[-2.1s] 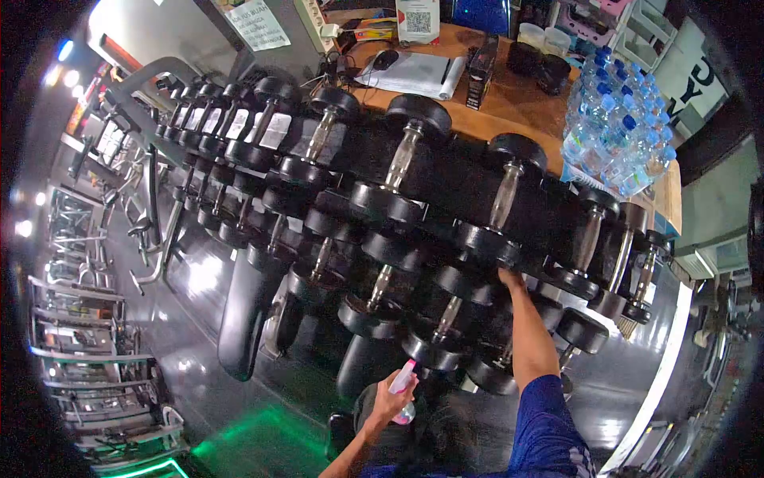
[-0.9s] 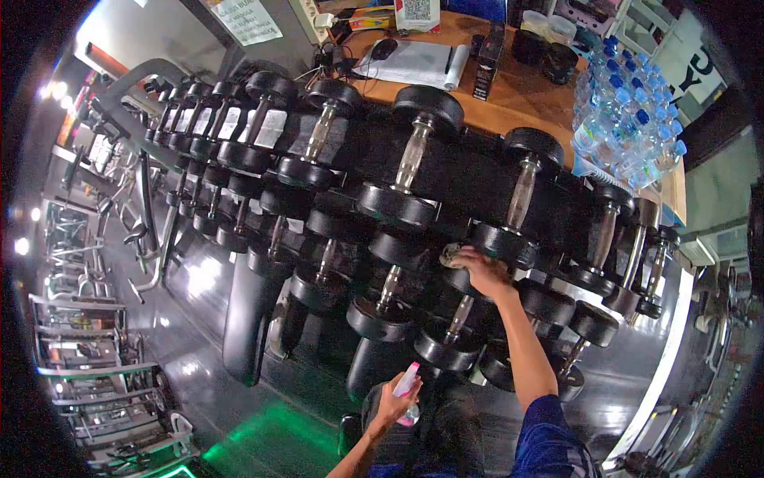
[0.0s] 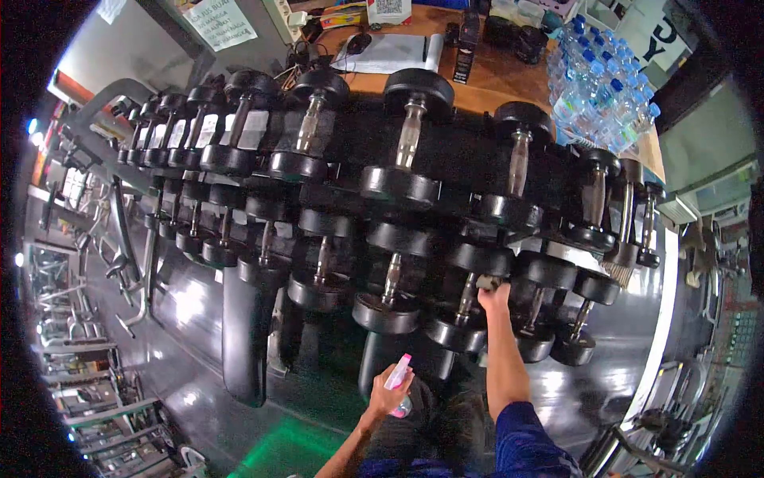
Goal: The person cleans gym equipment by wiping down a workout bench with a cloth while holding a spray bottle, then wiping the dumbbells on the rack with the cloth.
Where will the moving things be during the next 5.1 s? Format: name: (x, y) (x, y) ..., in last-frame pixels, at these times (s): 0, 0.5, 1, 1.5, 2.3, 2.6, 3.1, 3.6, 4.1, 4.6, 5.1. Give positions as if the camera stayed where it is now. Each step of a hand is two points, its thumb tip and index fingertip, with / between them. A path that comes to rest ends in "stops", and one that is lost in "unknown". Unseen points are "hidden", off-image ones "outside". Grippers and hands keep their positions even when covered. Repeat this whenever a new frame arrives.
spray bottle with pink nozzle: (399, 385) (382, 388) (401, 387) (428, 379) (448, 367) (451, 360) (440, 414) (426, 428) (426, 422) (413, 412) (405, 408)
olive-grey cleaning cloth: (488, 283) (470, 300) (451, 273) (528, 316) (526, 371) (524, 362) (465, 286) (454, 295) (444, 317) (477, 305) (436, 295)
left hand: (413, 375)/(409, 371) (396, 378)/(394, 375) (414, 377)/(411, 373) (443, 368)/(439, 363) (466, 349)/(453, 349) (467, 345)/(457, 346) (456, 401)/(451, 398) (437, 414)/(433, 412) (438, 408)/(435, 407) (429, 401)/(426, 398) (421, 396)/(417, 395)
right hand: (499, 274)/(497, 270) (485, 296)/(478, 285) (469, 265)/(461, 259) (543, 316)/(533, 304) (542, 366)/(531, 359) (540, 354)/(529, 346) (471, 301)/(456, 285) (461, 302)/(452, 288) (457, 322)/(445, 318) (477, 315)/(473, 309) (443, 300)/(441, 295)

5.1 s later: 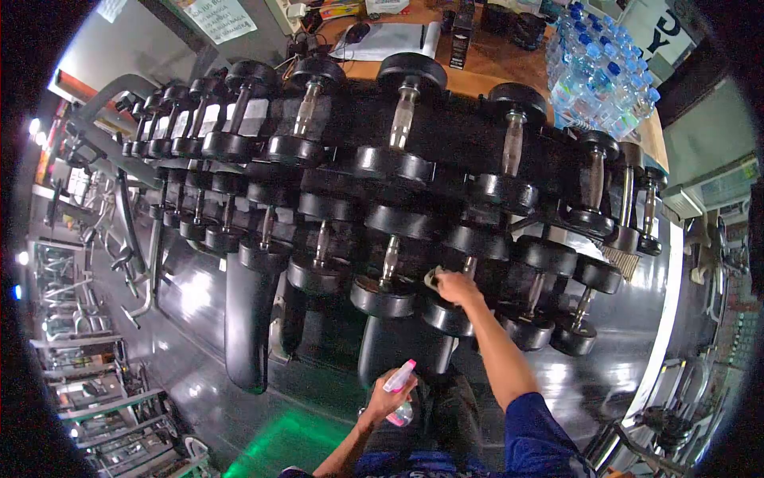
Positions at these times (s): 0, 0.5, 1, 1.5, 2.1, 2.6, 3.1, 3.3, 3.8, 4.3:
spray bottle with pink nozzle: (400, 392) (400, 390) (412, 393) (419, 393) (430, 381) (409, 404) (410, 405) (410, 404) (407, 397) (404, 395)
olive-grey cleaning cloth: (433, 278) (436, 299) (427, 297) (469, 321) (509, 375) (439, 321) (433, 316) (480, 322) (463, 309) (422, 290)
left hand: (416, 380)/(412, 379) (416, 380)/(413, 378) (427, 382)/(425, 380) (433, 382)/(430, 377) (443, 366)/(437, 366) (421, 392)/(418, 390) (425, 396)/(420, 392) (424, 394)/(421, 392) (421, 386)/(418, 385) (418, 384)/(414, 384)
right hand: (440, 284)/(439, 279) (450, 300)/(437, 296) (438, 300)/(430, 292) (479, 339)/(468, 331) (511, 380)/(517, 366) (443, 341)/(434, 330) (432, 329)/(424, 322) (484, 338)/(482, 324) (468, 323)/(462, 311) (428, 294)/(425, 290)

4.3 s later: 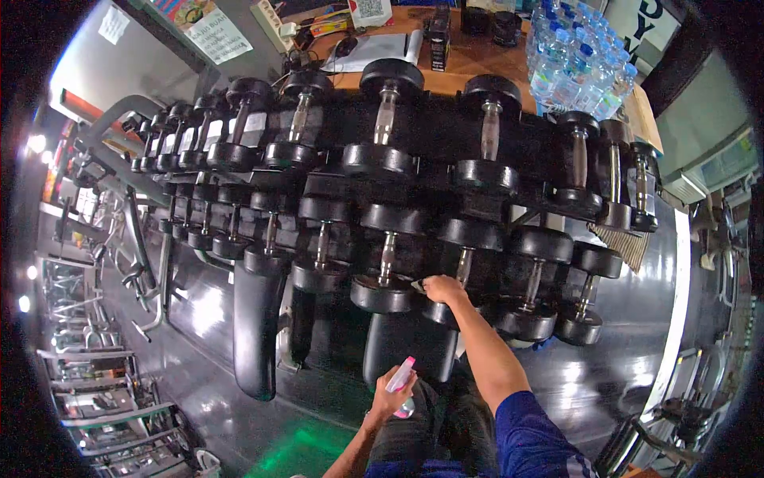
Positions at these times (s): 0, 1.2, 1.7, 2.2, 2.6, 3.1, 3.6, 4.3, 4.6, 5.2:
spray bottle with pink nozzle: (402, 387) (406, 381) (409, 379) (409, 383) (424, 391) (427, 401) (370, 410) (398, 390) (414, 383) (388, 415)
olive-grey cleaning cloth: (420, 286) (456, 267) (435, 266) (437, 290) (501, 329) (493, 370) (440, 453) (454, 414) (459, 388) (441, 326)
left hand: (416, 376)/(412, 376) (419, 370)/(416, 371) (422, 366)/(420, 366) (421, 371)/(420, 370) (438, 376)/(436, 371) (440, 390)/(439, 390) (385, 403)/(385, 400) (411, 388)/(408, 384) (424, 378)/(421, 377) (399, 412)/(397, 407)
right hand: (426, 289)/(423, 286) (460, 284)/(448, 279) (444, 270)/(440, 265) (448, 290)/(442, 285) (517, 320)/(508, 315) (510, 363)/(498, 362) (455, 452)/(452, 439) (463, 414)/(467, 404) (470, 388)/(469, 380) (454, 321)/(451, 317)

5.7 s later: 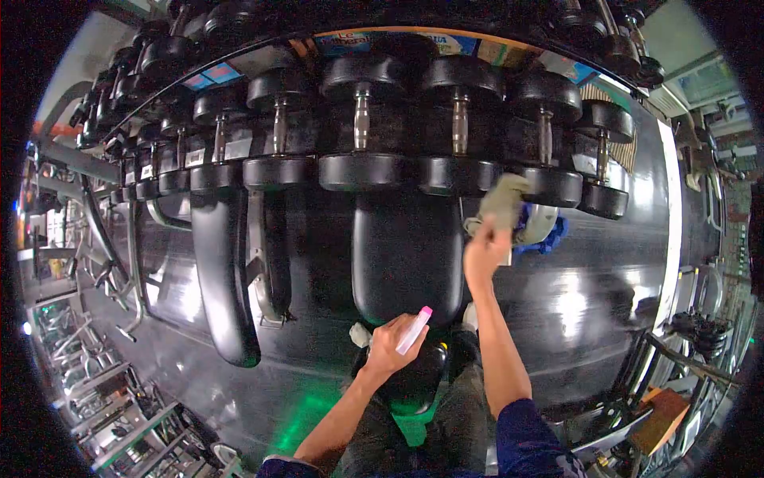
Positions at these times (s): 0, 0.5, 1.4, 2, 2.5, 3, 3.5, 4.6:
spray bottle with pink nozzle: (408, 335) (394, 339) (381, 372) (351, 456) (335, 456) (399, 407) (386, 361) (364, 367)
olive-grey cleaning cloth: (501, 204) (483, 211) (504, 231) (489, 405) (463, 428) (511, 331) (421, 225) (348, 207)
left hand: (425, 328)/(421, 322) (410, 334)/(405, 327) (400, 368)/(395, 361) (370, 453)/(369, 445) (353, 452)/(355, 441) (414, 391)/(415, 388) (399, 349)/(398, 350) (378, 362)/(377, 355)
right hand: (484, 217)/(488, 203) (487, 209)/(491, 196) (517, 238)/(508, 222) (510, 407)/(497, 389) (490, 430)/(476, 415) (528, 323)/(518, 315) (431, 238)/(424, 228) (355, 215)/(348, 207)

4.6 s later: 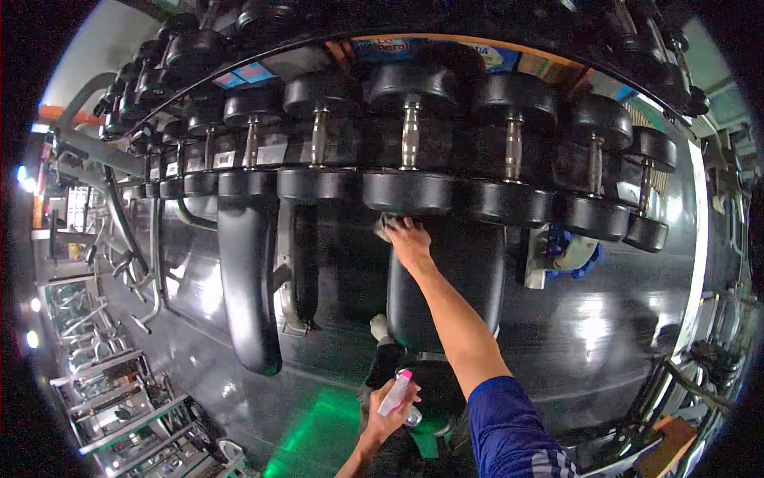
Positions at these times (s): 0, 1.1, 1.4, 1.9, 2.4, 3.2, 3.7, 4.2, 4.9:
spray bottle with pink nozzle: (399, 398) outside outside outside outside outside hidden hidden hidden
olive-grey cleaning cloth: (389, 226) (526, 447) outside outside outside outside hidden (704, 396) hidden
left hand: (414, 393)/(413, 386) outside outside outside outside outside unknown
right hand: (396, 235)/(389, 225) (551, 445)/(536, 433) outside outside outside outside unknown

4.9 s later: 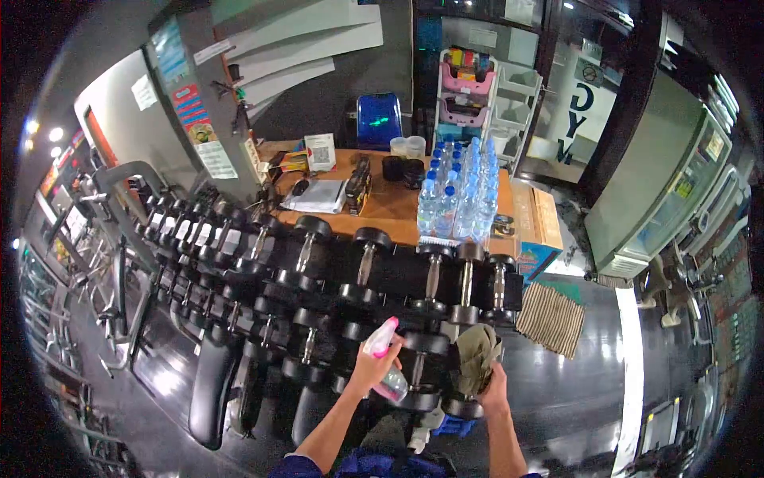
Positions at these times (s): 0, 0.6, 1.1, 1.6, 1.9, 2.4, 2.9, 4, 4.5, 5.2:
spray bottle with pink nozzle: (386, 357) (412, 269) (404, 286) (424, 313) (422, 313) (421, 314) (422, 315) (421, 313) (421, 314) (403, 305)
olive-grey cleaning cloth: (476, 358) (476, 287) (422, 229) (411, 241) (429, 248) (422, 240) (427, 270) (411, 263) (475, 259) (469, 305)
left hand: (399, 343)/(399, 329) (428, 251)/(427, 247) (419, 274)/(419, 265) (439, 306)/(440, 296) (437, 308)/(438, 296) (436, 308)/(439, 298) (432, 312)/(439, 295) (434, 310)/(439, 295) (433, 312)/(437, 298) (416, 293)/(413, 288)
right hand: (492, 358)/(477, 349) (485, 290)/(479, 281) (432, 244)/(430, 235) (423, 244)/(421, 243) (445, 260)/(436, 248) (440, 245)/(432, 235) (443, 277)/(433, 266) (423, 253)/(416, 257) (487, 258)/(477, 253) (482, 299)/(475, 292)

